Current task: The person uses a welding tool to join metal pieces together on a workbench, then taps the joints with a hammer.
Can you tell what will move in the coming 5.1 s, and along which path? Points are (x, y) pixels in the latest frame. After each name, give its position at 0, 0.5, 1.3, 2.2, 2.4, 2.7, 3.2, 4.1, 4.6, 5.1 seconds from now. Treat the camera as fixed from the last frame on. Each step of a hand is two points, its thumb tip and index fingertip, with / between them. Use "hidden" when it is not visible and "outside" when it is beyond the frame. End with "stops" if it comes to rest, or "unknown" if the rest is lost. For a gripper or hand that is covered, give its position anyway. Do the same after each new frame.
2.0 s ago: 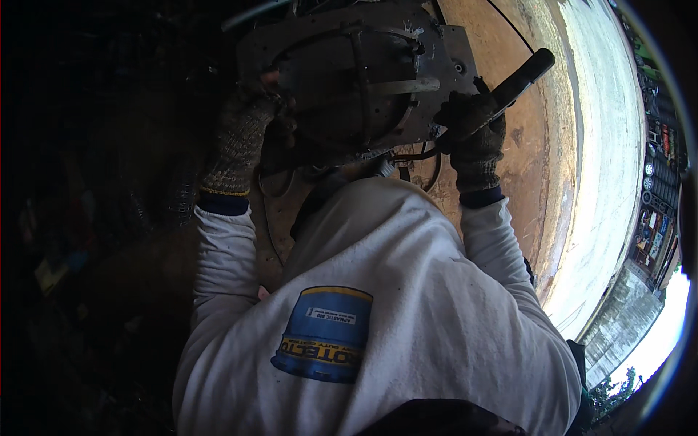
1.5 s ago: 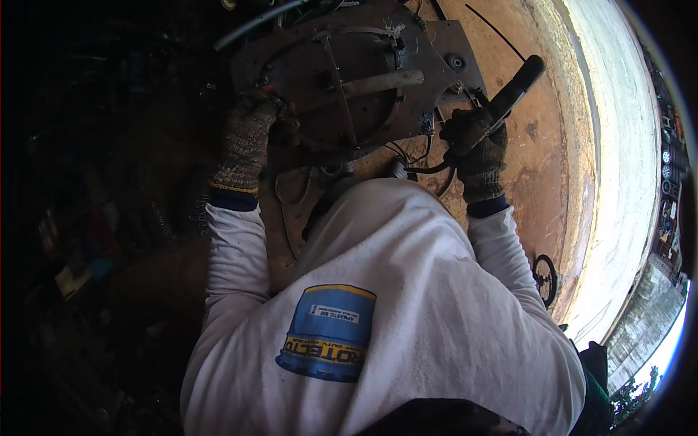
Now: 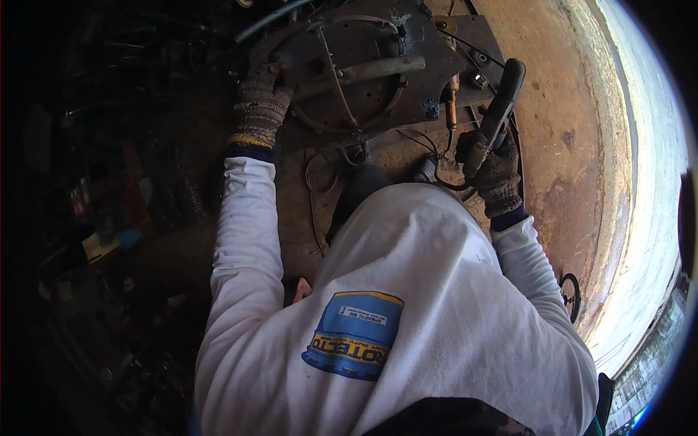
hammer with steel pipe handle: hidden hidden hidden hidden hidden hidden hidden hidden (353, 65) (355, 155)
short flat steel strip: (316, 70) (341, 68) (348, 67) (344, 65) (343, 66) (344, 66) (318, 74) (338, 71) (323, 74) (314, 88)
left hand: (293, 82)/(283, 63) (320, 79)/(310, 63) (315, 92)/(302, 70) (298, 83)/(303, 68) (294, 83)/(300, 68) (295, 87)/(298, 69) (307, 94)/(308, 72) (308, 93)/(323, 74) (301, 95)/(304, 74) (295, 81)/(295, 57)

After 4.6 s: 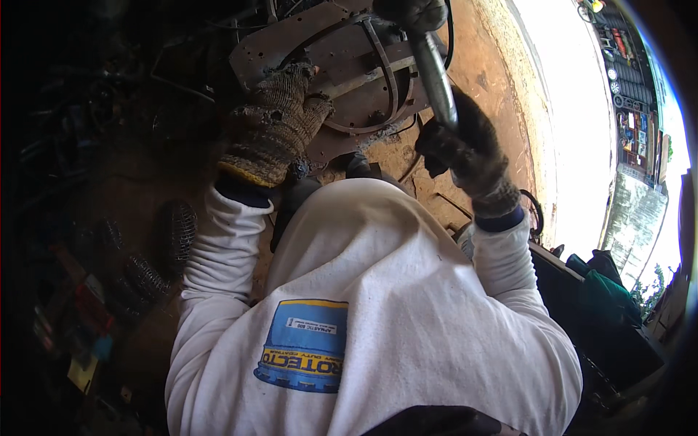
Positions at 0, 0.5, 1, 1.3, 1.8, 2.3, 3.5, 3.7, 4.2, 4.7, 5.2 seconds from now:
hammer with steel pipe handle: (429, 63) (386, 152) (358, 142) (361, 143) (363, 145) (370, 141) (371, 140) (370, 141) (388, 161) (465, 75) outside
short flat steel strip: (344, 72) (344, 88) (346, 82) (338, 83) (341, 81) (341, 81) (342, 79) (344, 80) (341, 84) (336, 89) (335, 90)
left hand: (319, 99)/(316, 74) (313, 83)/(320, 53) (317, 62)/(341, 25) (306, 74)/(319, 48) (307, 76)/(319, 50) (307, 77)/(320, 51) (307, 72)/(317, 49) (310, 72)/(322, 49) (315, 91)/(309, 73) (298, 74)/(292, 54) (307, 86)/(293, 74)
right hand: (434, 141)/(436, 84) (390, 191)/(380, 172) (364, 163)/(352, 161) (375, 151)/(366, 161) (380, 146)/(367, 156) (385, 143)/(363, 147) (384, 144)/(366, 147) (386, 145)/(364, 146) (397, 171)/(385, 170) (469, 101)/(461, 80) (376, 7)/(370, 2)

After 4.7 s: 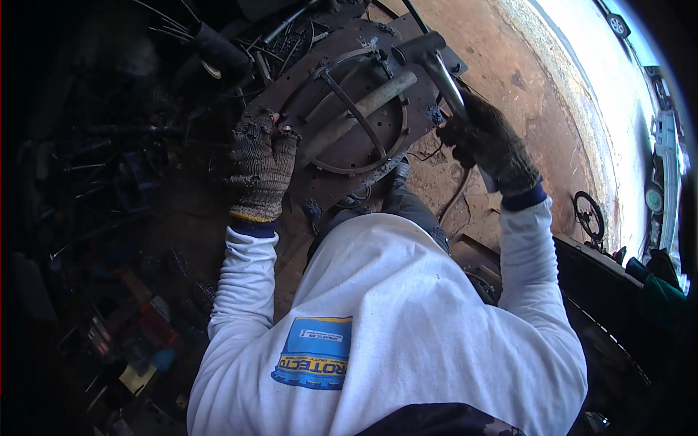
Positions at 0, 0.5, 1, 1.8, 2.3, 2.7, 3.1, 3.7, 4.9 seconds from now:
hammer with steel pipe handle: (448, 90) (331, 39) (352, 45) stops
short flat steel strip: (325, 138) (329, 138) (347, 110) (340, 107) (337, 108) (348, 108) (348, 104) (338, 108) (337, 111)
left hand: (289, 133)/(278, 117) (302, 140)/(289, 131) (310, 116)/(303, 120) (314, 136)/(308, 127) (313, 128)/(296, 114) (311, 127)/(307, 122) (307, 129)/(304, 123) (298, 126)/(298, 119) (303, 136)/(305, 131)
right hand: (447, 121)/(442, 98) (351, 45)/(349, 41) (349, 25)/outside (379, 96)/(374, 86) (381, 94)/(362, 73) (409, 92)/(387, 70) (384, 93)/(378, 60) (375, 78)/(367, 74) (372, 78)/(365, 72)

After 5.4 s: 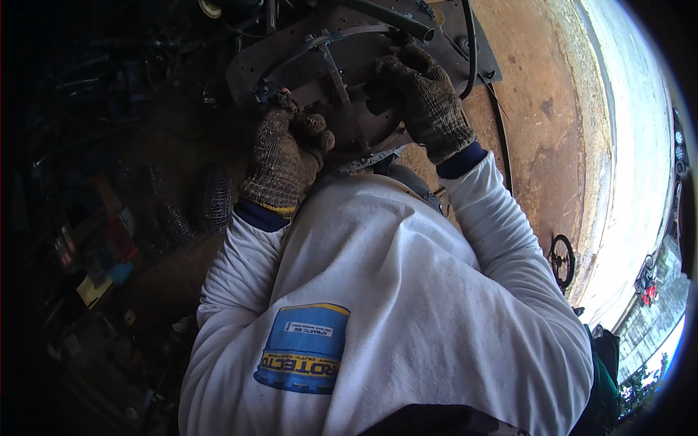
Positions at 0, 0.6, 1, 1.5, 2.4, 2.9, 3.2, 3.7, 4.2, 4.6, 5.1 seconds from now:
left hand: (283, 104)/(289, 95) (286, 106)/(289, 99) (287, 109)/(291, 103) (274, 111)/(280, 103) (277, 107)/(304, 105) (272, 104)/(303, 105) (272, 104)/(302, 103) (261, 109)/(298, 100) (267, 108)/(300, 101) (269, 109)/(300, 102) (267, 110)/(303, 106)
right hand: (392, 63)/(383, 55) (394, 68)/(386, 52) (393, 72)/(385, 55) (389, 78)/(383, 63) (389, 83)/(377, 65) (389, 81)/(376, 62) (391, 81)/(378, 62) (395, 80)/(376, 67) (392, 79)/(374, 66) stops

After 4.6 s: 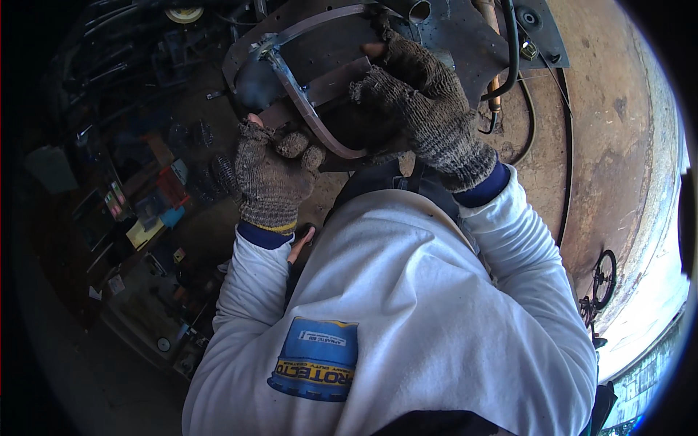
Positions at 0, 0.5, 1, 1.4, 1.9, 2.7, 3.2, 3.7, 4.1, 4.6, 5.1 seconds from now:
short flat steel strip: (316, 93) (319, 90) (322, 87) (328, 86) (326, 87) (318, 88) (321, 87) (323, 84) (325, 84) stops
left hand: (249, 118)/(281, 106) (253, 114)/(292, 106) (263, 110)/(282, 107) (270, 113)/(277, 104) (271, 112)/(275, 105) (256, 111)/(282, 103) (258, 108)/(297, 103) (263, 110)/(272, 104) (265, 112)/(275, 105) (268, 110)/(277, 109) (271, 117)/(280, 114)
right hand: (375, 76)/(364, 52) (379, 72)/(374, 50) (384, 73)/(385, 44) (389, 74)/(389, 42) (392, 70)/(390, 38) (382, 70)/(377, 40) (385, 67)/(382, 40) (385, 67)/(385, 38) (397, 59)/(386, 41) (397, 74)/(389, 62) (391, 75)/(382, 68)

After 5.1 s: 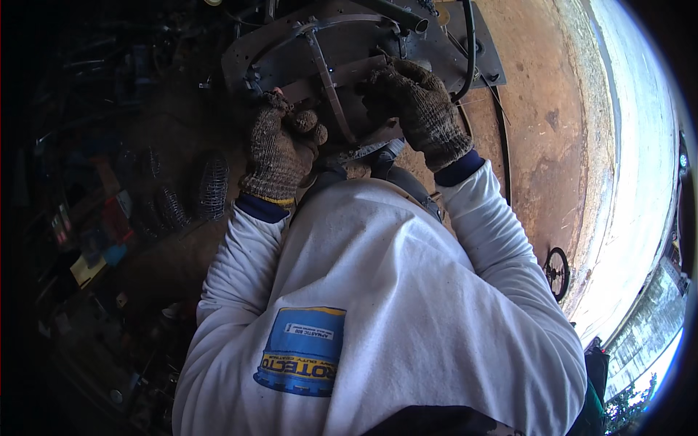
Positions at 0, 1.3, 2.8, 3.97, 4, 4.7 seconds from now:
right hand: (388, 71)/(374, 70) (388, 70)/(372, 69) (410, 76)/(390, 69) (387, 74)/(375, 74) (386, 74)/(374, 74) (437, 73)/(415, 71)

